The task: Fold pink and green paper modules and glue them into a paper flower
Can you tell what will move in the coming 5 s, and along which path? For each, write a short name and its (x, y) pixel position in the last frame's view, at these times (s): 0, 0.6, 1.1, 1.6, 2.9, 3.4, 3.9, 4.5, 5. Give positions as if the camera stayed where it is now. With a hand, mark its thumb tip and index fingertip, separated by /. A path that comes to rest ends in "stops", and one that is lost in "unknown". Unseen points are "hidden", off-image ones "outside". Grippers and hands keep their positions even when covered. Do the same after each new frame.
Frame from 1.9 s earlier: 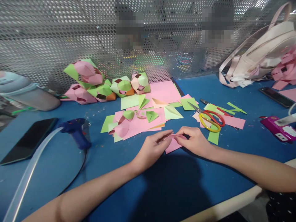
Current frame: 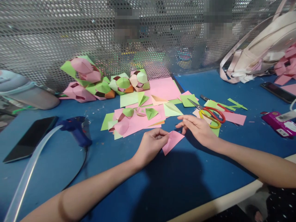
left hand: (171, 136)/(170, 138) (173, 138)/(175, 140) (168, 134)/(165, 135) (169, 135)/(165, 136) (170, 136)/(165, 138) (171, 136)/(171, 137) (174, 140)/(172, 138) (173, 137)/(173, 137) (172, 136)/(172, 139)
right hand: (183, 122)/(177, 121) (177, 133)/(173, 136) (175, 133)/(178, 125) (176, 134)/(176, 135) (174, 139)/(170, 134) (173, 137)/(171, 138) (174, 136)/(173, 139) stops

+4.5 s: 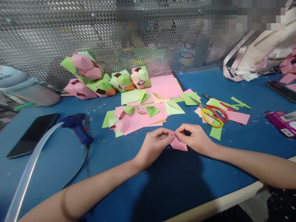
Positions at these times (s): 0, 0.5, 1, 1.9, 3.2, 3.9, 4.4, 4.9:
small pink origami paper: (178, 142) (178, 142) (178, 141) (175, 136) (173, 143) stops
left hand: (175, 136)/(175, 135) (174, 135)/(174, 138) (173, 133)/(173, 138) (172, 134)/(168, 137) (176, 138)/(174, 139) stops
right hand: (177, 134)/(176, 137) (178, 134)/(176, 138) (177, 134)/(177, 137) (179, 132)/(175, 129) (179, 136)/(176, 138) stops

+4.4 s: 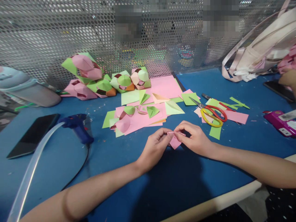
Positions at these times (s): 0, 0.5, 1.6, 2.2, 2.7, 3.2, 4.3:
small pink origami paper: (175, 141) (174, 141) (174, 137) (173, 135) (175, 138) (175, 142) (174, 141)

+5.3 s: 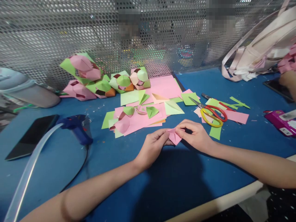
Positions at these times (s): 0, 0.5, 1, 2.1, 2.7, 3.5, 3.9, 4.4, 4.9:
small pink origami paper: (174, 137) (175, 141) (174, 143) (177, 146) (177, 147) (173, 142) (173, 141) (173, 133) (171, 139)
left hand: (171, 132)/(176, 131) (172, 134)/(174, 136) (172, 135)/(175, 139) (176, 140)/(176, 144) (175, 141)/(177, 145) (173, 136)/(173, 139) (173, 134)/(175, 135) (173, 135)/(171, 131) (171, 136)/(170, 136)
right hand: (178, 131)/(175, 132) (178, 132)/(176, 135) (176, 135)/(176, 137) (178, 138)/(179, 141) (178, 140)/(175, 142) (175, 136)/(176, 138) (177, 134)/(176, 135) (178, 133)/(180, 135) (175, 138)/(178, 141)

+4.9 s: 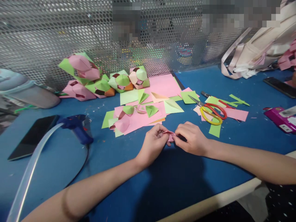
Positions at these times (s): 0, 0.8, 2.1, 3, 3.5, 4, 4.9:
small pink origami paper: (170, 137) (171, 135) (162, 128) (162, 123) (167, 134) (164, 134) (162, 130)
folded green paper module: (151, 110) (151, 110) (165, 119) (165, 127) (166, 127) (164, 126) (160, 123)
left hand: (170, 134)/(169, 134) (167, 135)/(169, 133) (161, 124)/(160, 125) (162, 125)/(167, 120) (161, 121)/(163, 124) (164, 125)/(161, 124) (160, 122)/(161, 120)
right hand: (174, 136)/(178, 139) (174, 118)/(169, 118) (166, 118)/(166, 118) (167, 122)/(167, 124) (168, 123)/(167, 124) (167, 123)/(166, 120) (166, 122)/(167, 124)

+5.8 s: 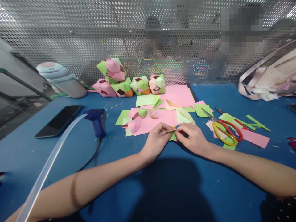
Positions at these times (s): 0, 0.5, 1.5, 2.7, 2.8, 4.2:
folded green paper module: (173, 135) (175, 137) (177, 140) (174, 137) (174, 137) (174, 134)
left hand: (175, 132)/(172, 131) (175, 133)/(180, 131) (179, 136)/(175, 134) (176, 132)/(173, 132) (176, 132)/(173, 133) (174, 131)/(176, 131)
right hand: (177, 133)/(178, 135) (180, 132)/(182, 136) (177, 133)/(178, 137) (177, 134)/(183, 140) (177, 134)/(182, 140) (180, 132)/(183, 136)

